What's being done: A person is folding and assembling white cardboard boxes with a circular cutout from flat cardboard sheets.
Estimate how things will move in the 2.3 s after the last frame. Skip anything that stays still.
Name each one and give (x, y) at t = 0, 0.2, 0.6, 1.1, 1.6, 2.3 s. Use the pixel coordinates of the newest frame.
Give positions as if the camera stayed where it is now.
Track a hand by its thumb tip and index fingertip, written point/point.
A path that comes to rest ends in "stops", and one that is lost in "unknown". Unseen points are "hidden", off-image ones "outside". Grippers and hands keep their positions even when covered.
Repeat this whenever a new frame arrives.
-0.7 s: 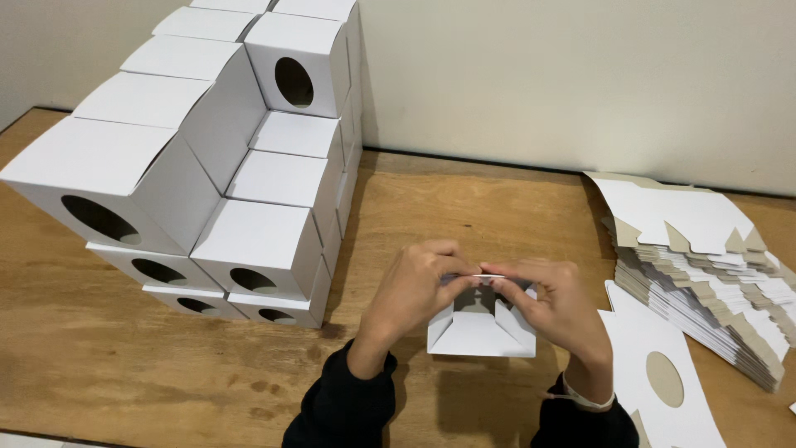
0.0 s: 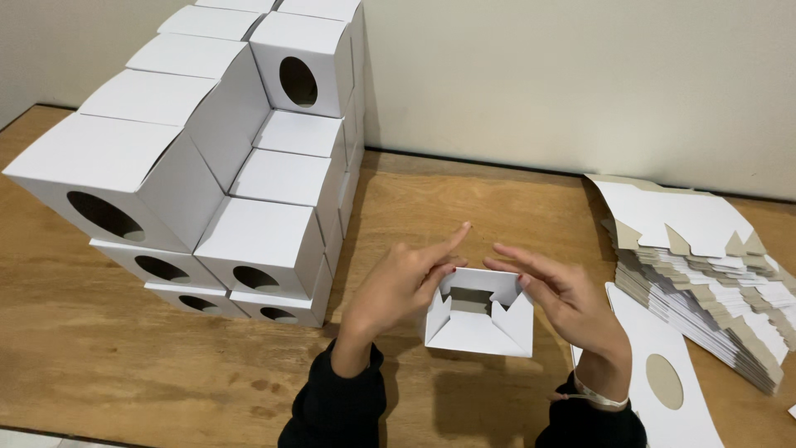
white cardboard box with oval cutout: (479, 311) (482, 306) (485, 299) (486, 283) (477, 237) (477, 237)
left hand: (448, 270)/(470, 226) (451, 270)/(473, 239) (447, 273)/(475, 238) (460, 276)/(478, 222) (454, 252)/(486, 203) (463, 284)/(490, 238)
right hand: (519, 279)/(490, 247) (524, 275)/(496, 241) (526, 270)/(500, 240) (518, 258)/(512, 236) (474, 284)/(502, 228) (491, 287)/(520, 257)

